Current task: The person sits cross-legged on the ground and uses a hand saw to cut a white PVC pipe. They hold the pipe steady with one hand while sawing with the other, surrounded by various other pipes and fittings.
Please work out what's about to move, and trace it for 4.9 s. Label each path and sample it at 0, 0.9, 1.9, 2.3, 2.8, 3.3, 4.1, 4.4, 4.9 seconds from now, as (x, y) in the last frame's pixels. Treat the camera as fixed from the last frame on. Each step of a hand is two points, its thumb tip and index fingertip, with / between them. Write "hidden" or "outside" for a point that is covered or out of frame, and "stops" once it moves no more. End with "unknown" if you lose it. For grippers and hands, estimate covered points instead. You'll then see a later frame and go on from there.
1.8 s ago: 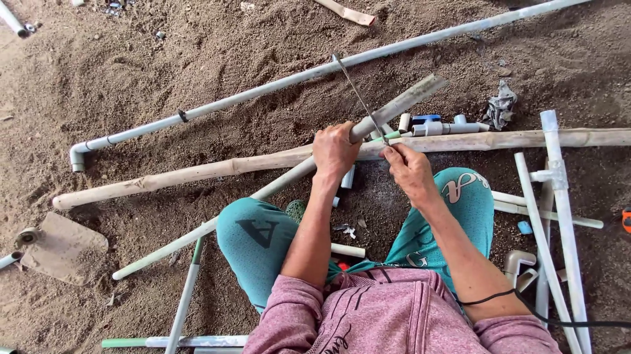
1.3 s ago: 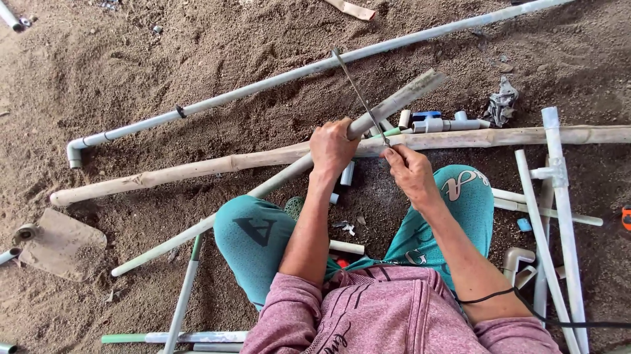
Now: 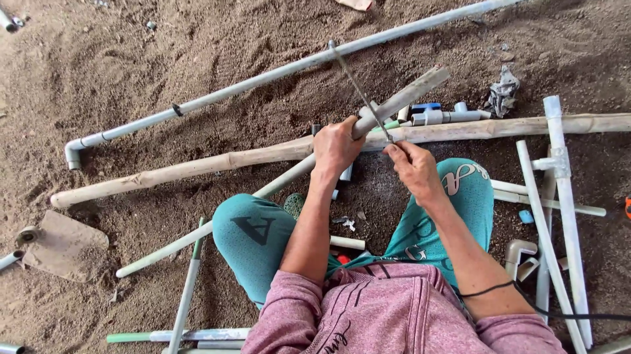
long dirty white PVC pipe: (284, 179) (283, 180) (257, 145) (262, 154) (265, 157) (252, 154) (251, 147) stops
small metal hacksaw: (362, 93) (362, 92) (350, 73) (361, 72) (358, 78) (349, 83) (343, 78) (337, 75) (338, 62)
left hand: (361, 140)/(353, 133) (362, 138)/(354, 133) (331, 90)/(324, 77) (341, 95)/(338, 86) (344, 109)/(339, 97) (339, 103)/(331, 99) (329, 88)/(320, 85) (316, 79)/(310, 77) (322, 83)/(316, 76)
right hand: (392, 145)/(385, 153) (390, 147)/(383, 154) (377, 117)/(369, 124) (390, 126)/(381, 132) (383, 131)/(375, 139) (374, 131)/(371, 138) (373, 129)/(371, 135) (367, 130)/(366, 133) (365, 111)/(360, 120)

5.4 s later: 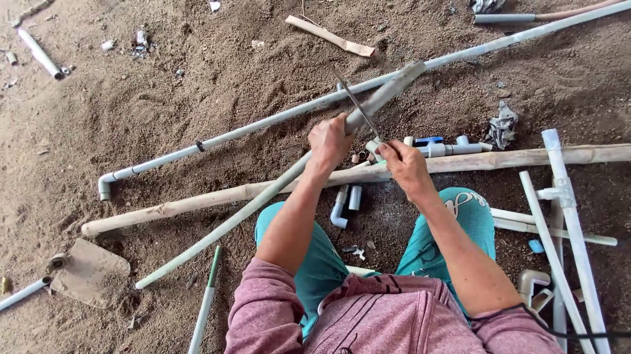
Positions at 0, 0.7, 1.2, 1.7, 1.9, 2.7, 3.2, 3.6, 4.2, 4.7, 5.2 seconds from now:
long dirty white PVC pipe: (281, 182) (273, 177) (274, 175) (284, 188) (286, 178) (274, 165) (272, 171) (273, 168) (271, 166) stops
small metal hacksaw: (359, 107) (364, 120) (364, 122) (370, 123) (375, 122) (369, 123) (367, 122) (373, 122) (367, 121) (363, 121) (362, 119)
left hand: (349, 130)/(345, 125) (339, 123)/(334, 115) (340, 126)/(333, 118) (360, 152)/(354, 143) (355, 142)/(353, 133) (340, 124)/(336, 116) (346, 134)/(338, 124) (347, 130)/(341, 123) (343, 126)/(337, 122) (342, 131)/(338, 131) (338, 126)/(334, 123)
right hand: (382, 145)/(378, 155) (391, 165)/(386, 170) (390, 165)/(385, 173) (391, 159)/(387, 170) (395, 159)/(392, 172) (391, 160)/(386, 171) (395, 169)/(392, 180) (399, 172)/(394, 183) (397, 166)/(392, 176) (389, 166)/(386, 177) (387, 162)/(385, 175)

